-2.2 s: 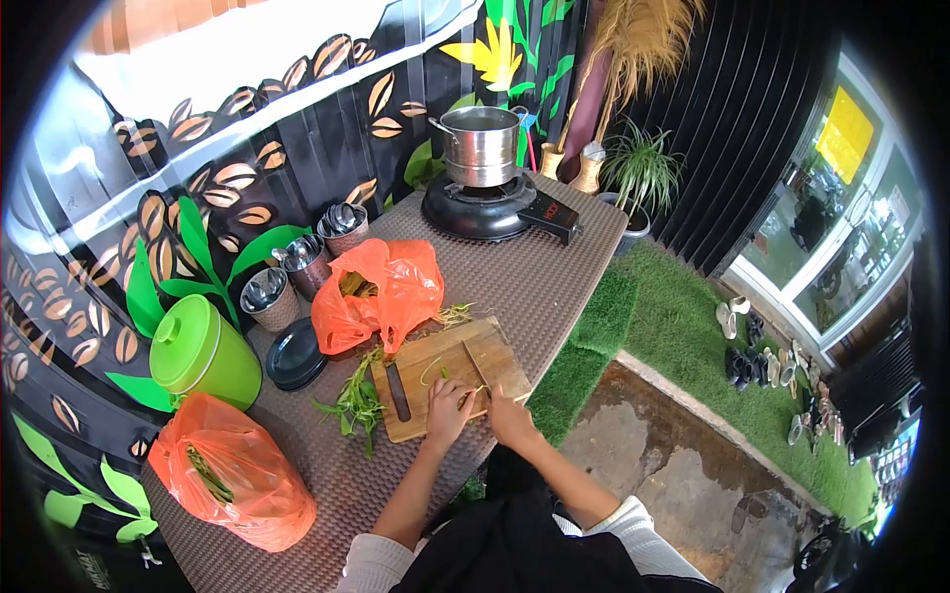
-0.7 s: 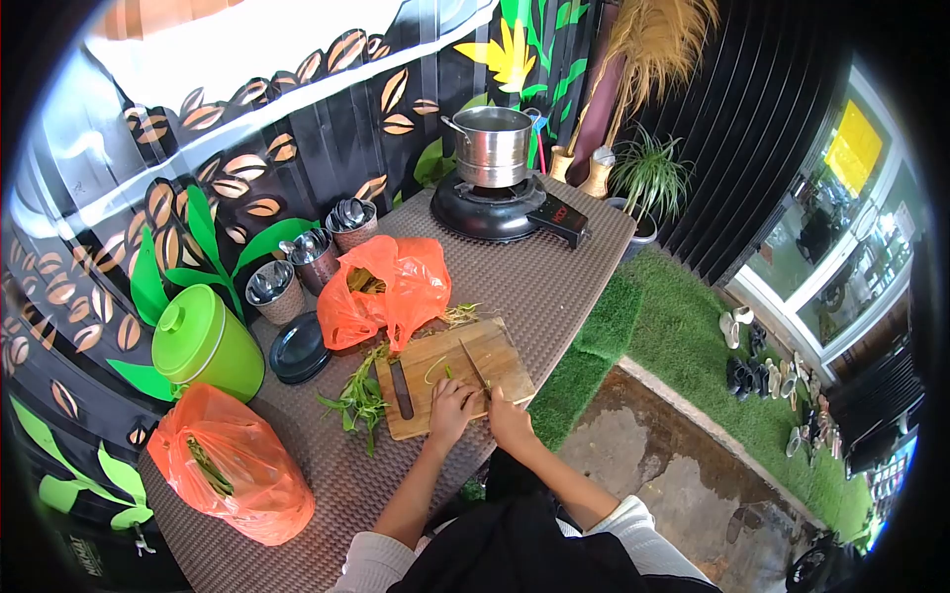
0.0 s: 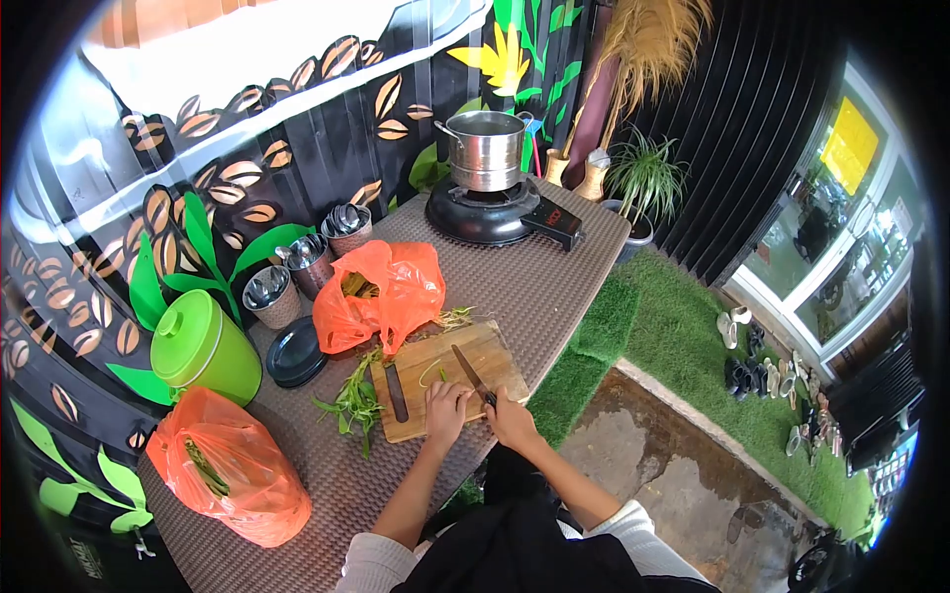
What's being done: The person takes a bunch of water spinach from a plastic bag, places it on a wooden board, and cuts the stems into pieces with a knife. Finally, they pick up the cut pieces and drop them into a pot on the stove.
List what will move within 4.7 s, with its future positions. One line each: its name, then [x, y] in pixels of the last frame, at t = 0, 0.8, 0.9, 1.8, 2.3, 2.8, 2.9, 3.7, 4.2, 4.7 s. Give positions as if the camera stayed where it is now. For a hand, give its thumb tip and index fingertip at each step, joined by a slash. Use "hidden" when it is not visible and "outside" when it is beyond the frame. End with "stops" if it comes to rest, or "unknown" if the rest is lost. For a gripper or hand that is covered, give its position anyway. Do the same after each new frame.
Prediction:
right hand: [491, 404]/[500, 396] [489, 423]/[502, 420] [487, 415]/[500, 410] [483, 409]/[497, 404] [480, 420]/[494, 414] [489, 417]/[503, 407] [489, 415]/[501, 404] [481, 412]/[495, 412] stops

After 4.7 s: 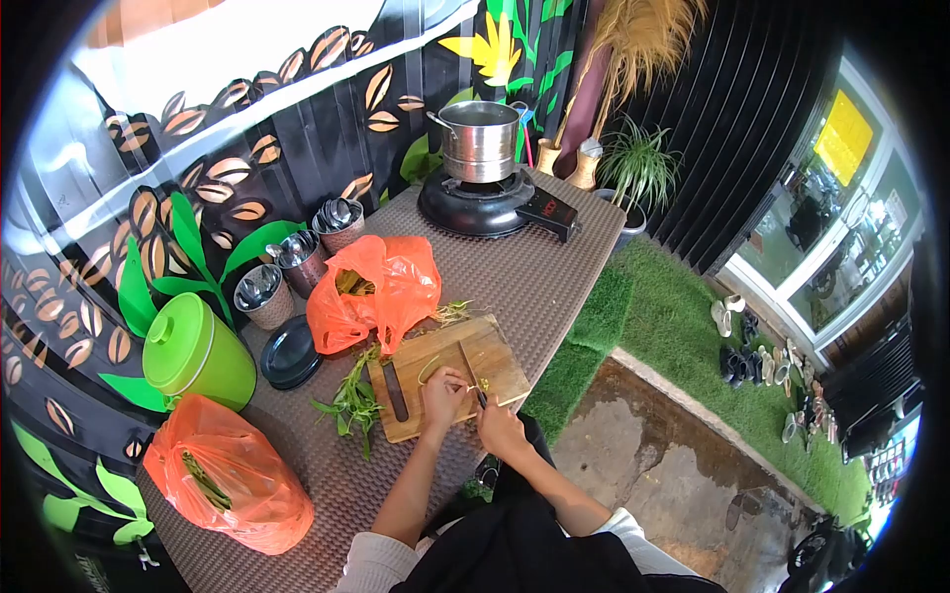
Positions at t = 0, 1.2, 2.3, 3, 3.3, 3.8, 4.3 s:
thin curved water spinach stem: [425, 365] [425, 365] [434, 365] [445, 380] [463, 388] stops
left hand: [465, 383]/[459, 373] [464, 386]/[461, 378] [453, 370]/[447, 361] [445, 378]/[443, 375] [465, 388]/[464, 382] stops

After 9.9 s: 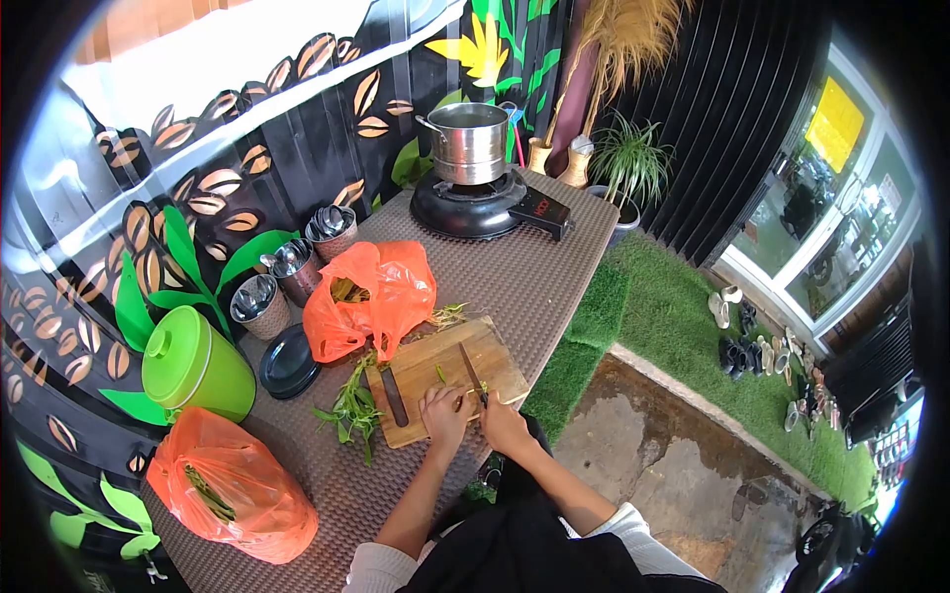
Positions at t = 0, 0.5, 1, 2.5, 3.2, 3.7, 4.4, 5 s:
left hand: [467, 392]/[464, 387] [465, 391]/[458, 383] [464, 391]/[457, 387] [467, 394]/[463, 386] [466, 395]/[461, 384] [466, 395]/[461, 385] [466, 396]/[450, 372] [440, 381]/[446, 372]

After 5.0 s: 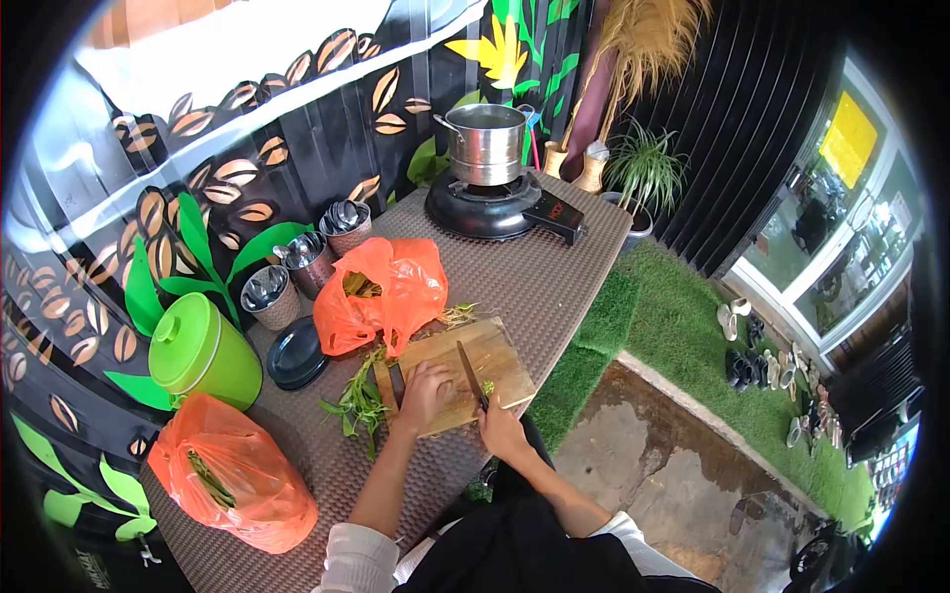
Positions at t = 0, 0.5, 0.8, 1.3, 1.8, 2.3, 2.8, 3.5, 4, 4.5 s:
short green water spinach stem: [447, 375] [454, 390] [461, 393] stops
left hand: [448, 379]/[454, 371] [463, 393]/[462, 387] stops

